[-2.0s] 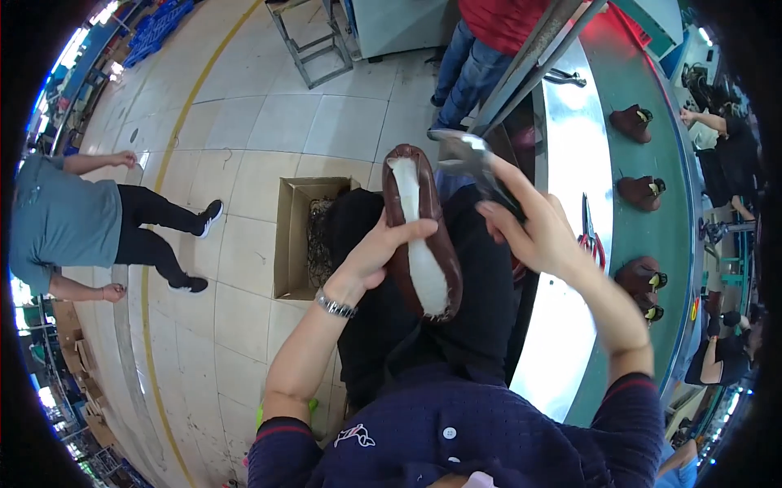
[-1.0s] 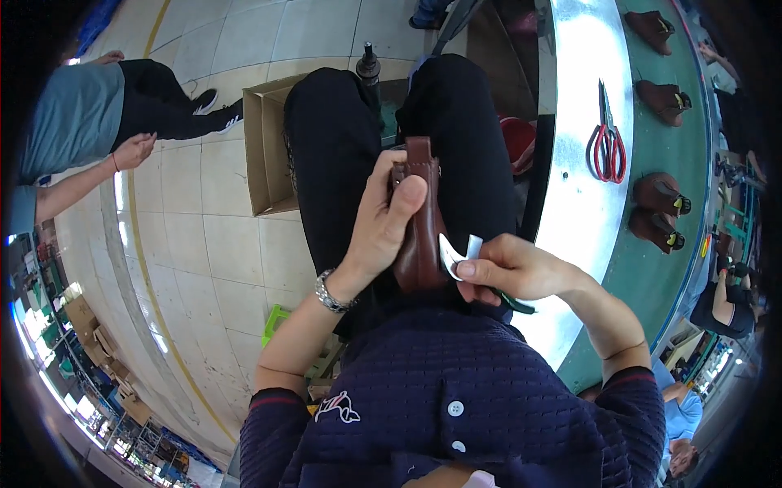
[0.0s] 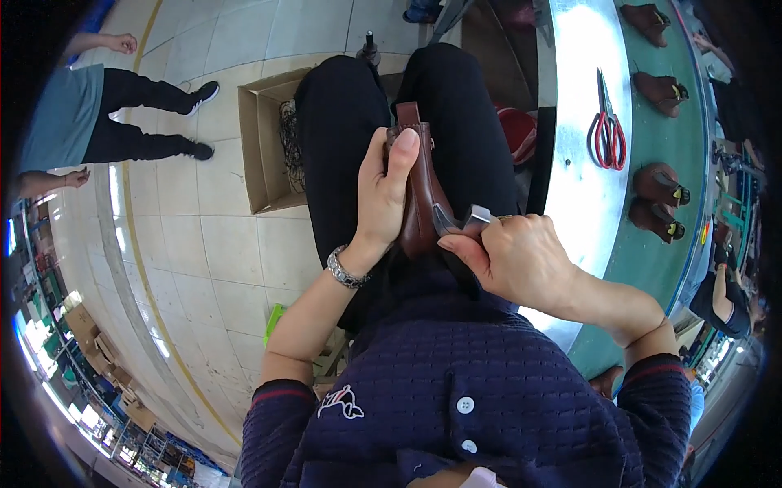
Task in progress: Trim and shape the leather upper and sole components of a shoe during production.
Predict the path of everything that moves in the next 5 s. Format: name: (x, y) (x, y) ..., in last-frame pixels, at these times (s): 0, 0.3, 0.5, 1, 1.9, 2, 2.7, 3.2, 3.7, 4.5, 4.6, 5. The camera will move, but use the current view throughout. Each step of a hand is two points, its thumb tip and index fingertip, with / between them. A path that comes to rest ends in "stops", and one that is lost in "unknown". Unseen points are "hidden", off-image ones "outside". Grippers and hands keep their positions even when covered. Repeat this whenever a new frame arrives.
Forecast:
brown leather ankle boot: (419, 189) (419, 184) (426, 190) (428, 183) (421, 189) (425, 198) (425, 179) (443, 204) (470, 229) (484, 209) (504, 214) (516, 212)
green-handled lasting pliers: (474, 232) (492, 244) (494, 245) (485, 238) (487, 254) (491, 255) (576, 217) (584, 240) stops
left hand: (407, 132)/(418, 149) (399, 120)/(415, 136) (418, 136)/(427, 151) (426, 122)/(426, 145) (404, 132)/(413, 146) (415, 147)/(421, 155) (419, 114)/(422, 137) (454, 167)/(436, 162) (384, 173)/(429, 140) (460, 156)/(485, 179) (465, 159)/(487, 179) (483, 166)/(509, 187)
right hand: (445, 241)/(491, 256) (463, 225)/(494, 271) (460, 226)/(503, 272) (453, 229)/(493, 274) (460, 249)/(491, 288) (460, 238)/(494, 283) (572, 223)/(579, 205) (452, 244)/(455, 206) (458, 264)/(464, 235) (607, 202)/(537, 177) (604, 196)/(521, 182) (606, 184)/(527, 196)

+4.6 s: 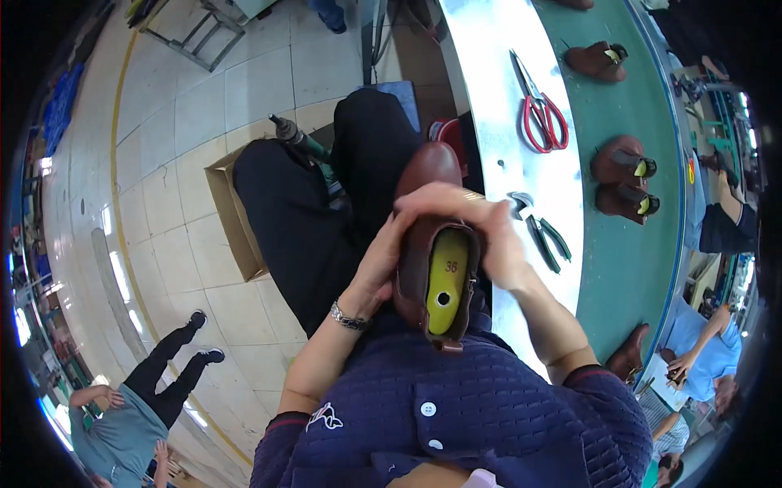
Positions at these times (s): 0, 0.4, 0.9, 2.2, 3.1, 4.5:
brown leather ankle boot: (434, 244) (450, 236) (449, 225) (471, 187) (525, 241) (542, 227)
left hand: (394, 199)/(427, 208) (416, 199)/(451, 209) (433, 191)/(440, 188) (438, 147)/(460, 150) (492, 318)/(541, 300) (521, 297)/(549, 293)
right hand: (506, 206)/(428, 215) (527, 183)/(446, 223) (515, 160)/(496, 134) (565, 155)/(513, 136) (564, 186)/(565, 154) (601, 174)/(568, 151)

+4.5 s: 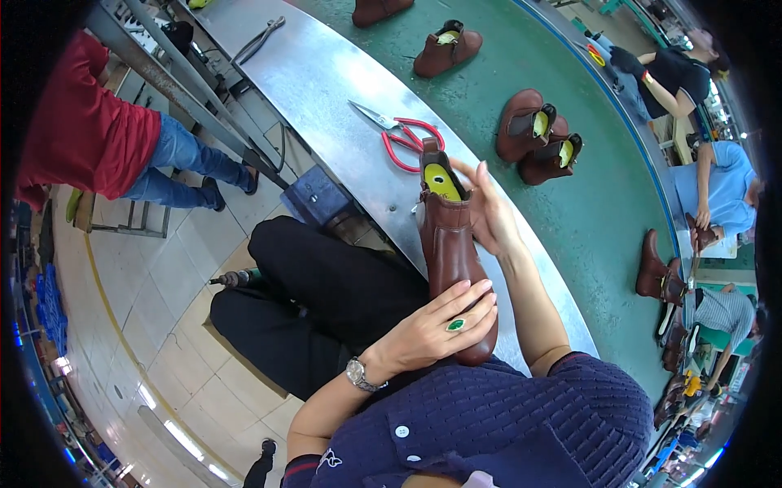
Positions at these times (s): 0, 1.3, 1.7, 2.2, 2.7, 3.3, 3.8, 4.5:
brown leather ankle boot: (455, 256) (420, 188) (425, 214) (419, 222) (407, 207) (402, 190) (404, 204) (507, 75)
left hand: (468, 328)/(492, 310) (388, 202)/(404, 178) (383, 213)/(431, 206) (380, 221)/(429, 218) (359, 222)/(405, 211) (359, 193)/(416, 198) (368, 182)/(432, 205) (279, 214)/(323, 206)
right hand: (487, 161)/(448, 160) (447, 255)/(470, 227) (495, 231)/(475, 238) (511, 174)/(467, 172) (489, 165)/(394, 200) (478, 110)/(457, 113) (428, 162)/(422, 166) (504, 106)/(491, 104)

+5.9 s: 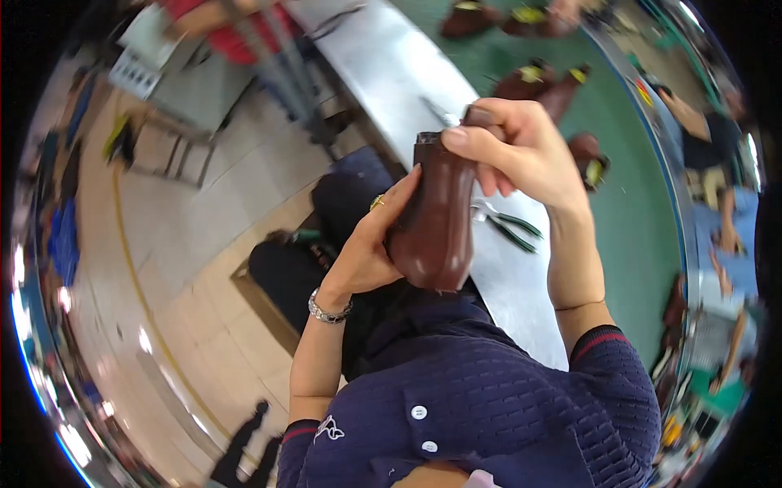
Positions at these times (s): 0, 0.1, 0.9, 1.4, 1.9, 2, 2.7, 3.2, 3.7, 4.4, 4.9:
brown leather ankle boot: (436, 213) (357, 254) (302, 292) (301, 296) (316, 287) (316, 287) (323, 286) (298, 284) (347, 250) (424, 254) (483, 228)
left hand: (437, 263)/(418, 170) (403, 281)/(355, 196) (369, 316)/(309, 263) (324, 273)/(324, 252) (315, 257)/(322, 245) (316, 256)/(325, 244) (343, 264)/(325, 240) (357, 296)/(290, 255) (368, 312)/(336, 244) (396, 298)/(377, 259) (440, 277)/(431, 234)
right hand: (446, 135)/(469, 161) (374, 135)/(379, 160) (338, 243)/(331, 247) (346, 274)/(336, 238) (355, 262)/(345, 234) (355, 255)/(345, 233) (369, 273)/(353, 235) (356, 307)/(325, 236) (389, 260)/(362, 228) (409, 290)/(399, 247) (461, 268)/(457, 224)

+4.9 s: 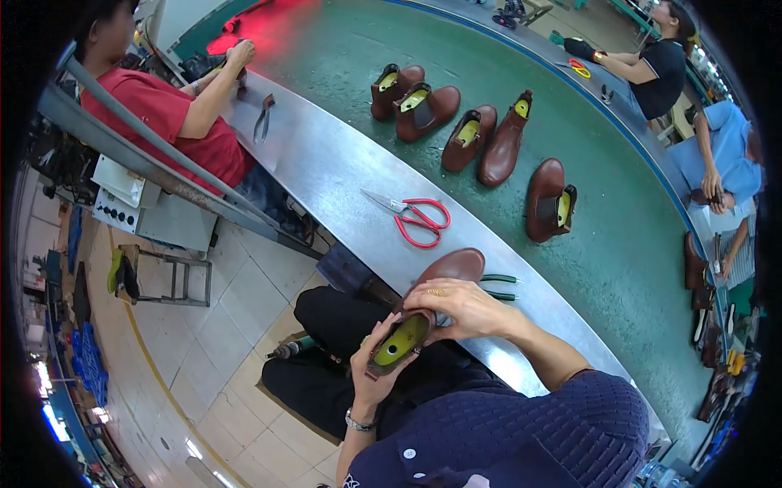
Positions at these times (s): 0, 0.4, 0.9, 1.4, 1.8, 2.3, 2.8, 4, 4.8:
brown leather ankle boot: (424, 311) (382, 321) (395, 268) (466, 205) (518, 161) (475, 136) (473, 137) (431, 100) (398, 137)
brown leather ankle boot: (549, 201) (549, 201) (550, 203) (551, 202) (566, 224) (564, 234) (553, 243) (553, 243) (500, 208)
left hand: (416, 354)/(395, 320) (381, 372)/(352, 344) (398, 312)/(372, 291) (464, 238)/(444, 216) (505, 189)/(501, 163) (465, 165)/(449, 161) (468, 168)/(450, 164) (412, 129)/(389, 117) (369, 331)/(338, 301)
right hand: (430, 342)/(411, 307) (539, 226)/(556, 198) (550, 227)/(564, 228) (550, 229)/(564, 231) (585, 231)/(591, 241) (582, 247)/(590, 253) (518, 165)/(542, 146) (561, 298)/(575, 262) (537, 207)/(538, 206)

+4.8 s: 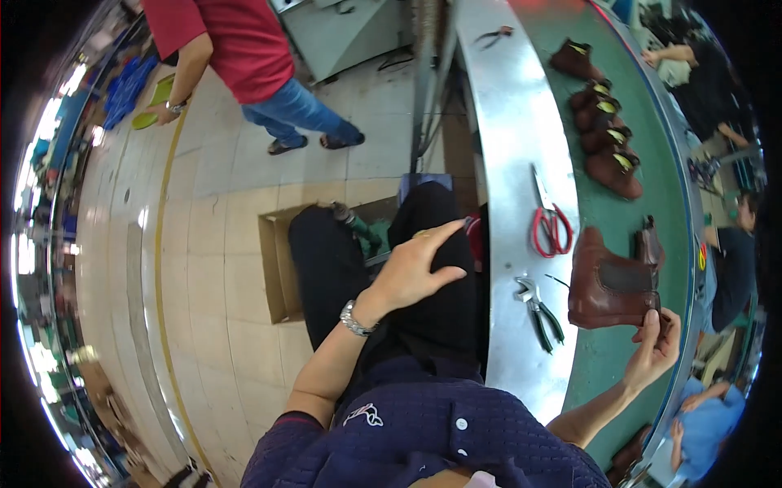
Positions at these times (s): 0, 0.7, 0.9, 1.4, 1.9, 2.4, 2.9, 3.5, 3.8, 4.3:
green-handled lasting pliers: (539, 314) (539, 314) (539, 314) (539, 314) (539, 314) (539, 314) (539, 314) (536, 308) (502, 323) (346, 215)
brown leather ankle boot: (607, 284) (375, 268) (383, 281) (399, 292) (449, 328) (404, 304) (391, 297) (315, 283) (343, 266) (365, 269)
left hand: (460, 273)/(459, 224) (388, 321)/(345, 259) (390, 326)/(356, 269) (377, 353)/(351, 267) (451, 326)/(432, 287) (386, 297)/(401, 268) (391, 359)/(358, 279) (287, 288)/(295, 272) (314, 230)/(330, 229) (326, 200)/(327, 181)
right hand: (652, 309)/(650, 309) (376, 344)/(377, 265) (397, 330)/(385, 275) (426, 330)/(405, 283) (462, 330)/(461, 323) (402, 341)/(415, 299) (395, 350)/(395, 306) (532, 323)/(549, 302) (503, 324)/(500, 302) (358, 235)/(366, 202)

